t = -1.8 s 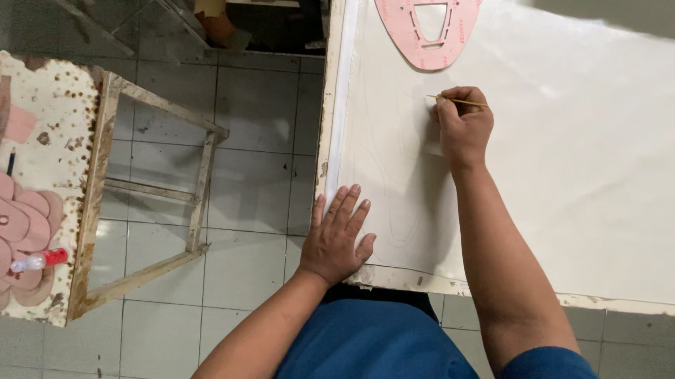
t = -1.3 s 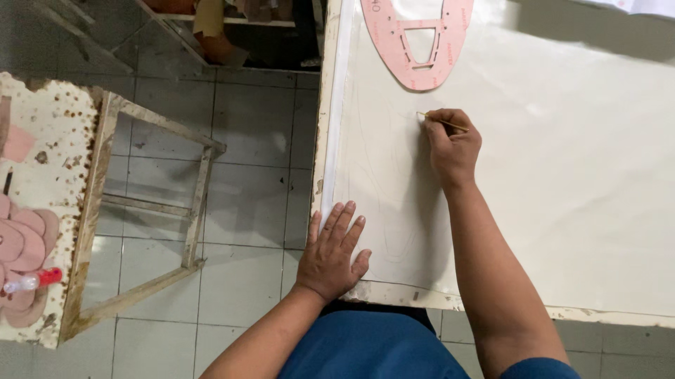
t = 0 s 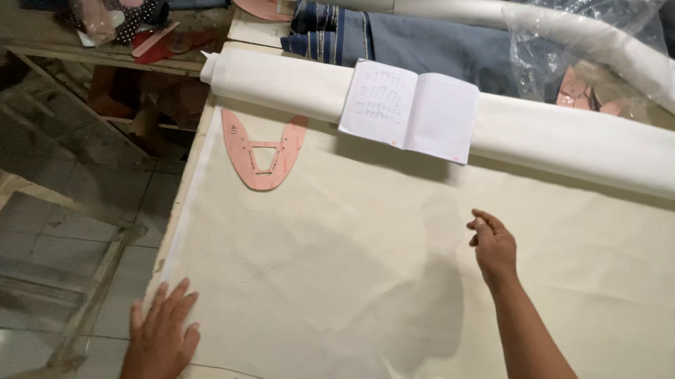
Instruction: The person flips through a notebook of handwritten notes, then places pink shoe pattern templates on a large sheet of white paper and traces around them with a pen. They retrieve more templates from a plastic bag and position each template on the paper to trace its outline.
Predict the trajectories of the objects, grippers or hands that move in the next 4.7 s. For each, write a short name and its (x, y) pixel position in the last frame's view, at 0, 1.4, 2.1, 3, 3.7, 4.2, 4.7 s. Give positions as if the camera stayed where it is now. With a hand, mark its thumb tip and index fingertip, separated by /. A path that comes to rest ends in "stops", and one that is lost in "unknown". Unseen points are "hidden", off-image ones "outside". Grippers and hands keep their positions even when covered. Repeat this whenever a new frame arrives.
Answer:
clear plastic bag of templates: (575, 58) (650, 87) (420, 266) (412, 272) (416, 270) (417, 270) (408, 269)
left hand: (198, 328)/(194, 293) (364, 330)/(334, 285) (373, 320)/(354, 298) (361, 303)/(344, 276) (349, 279)/(345, 267) (345, 280)/(341, 269) (344, 279)/(340, 269)
right hand: (476, 221)/(471, 212) outside (519, 279)/(508, 265) (495, 273)/(483, 269) (508, 264)/(500, 267) (531, 253)/(524, 247) (504, 263)/(499, 263)

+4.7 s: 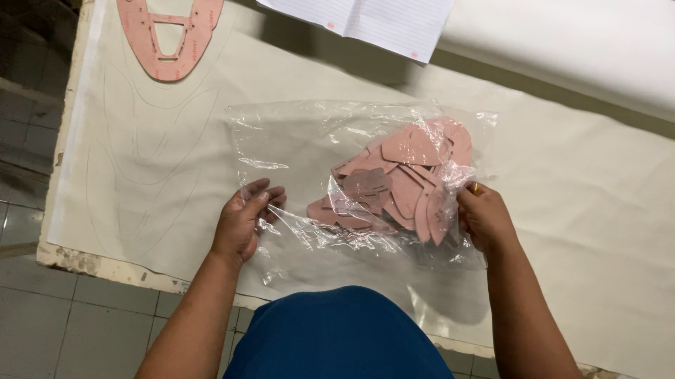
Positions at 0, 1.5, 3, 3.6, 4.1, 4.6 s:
thin yellow pen: (474, 187) hidden hidden (448, 65) hidden hidden
clear plastic bag of templates: (359, 189) hidden (504, 10) stops
small pink pattern piece: hidden hidden (376, 136) (443, 63) outside outside
left hand: (264, 193)/(266, 182) (337, 231)/(340, 210) (279, 260)/(257, 226) (275, 253)/(261, 230) unknown

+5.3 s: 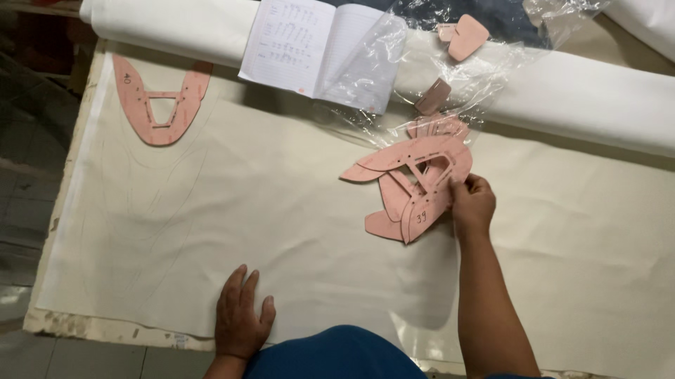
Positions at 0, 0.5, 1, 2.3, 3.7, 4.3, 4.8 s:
pink U-shaped template marked 39: (424, 177) (396, 241) (376, 231) (270, 272) (250, 281) stops
left hand: (269, 299)/(253, 273) (270, 297)/(255, 271) (271, 298)/(258, 271) (173, 306)/(175, 281) (211, 305)/(204, 264) stops
right hand: (453, 177)/(460, 175) (435, 252)/(433, 243) (405, 262)/(414, 245) (283, 288)/(305, 273) (283, 289)/(296, 263) stops

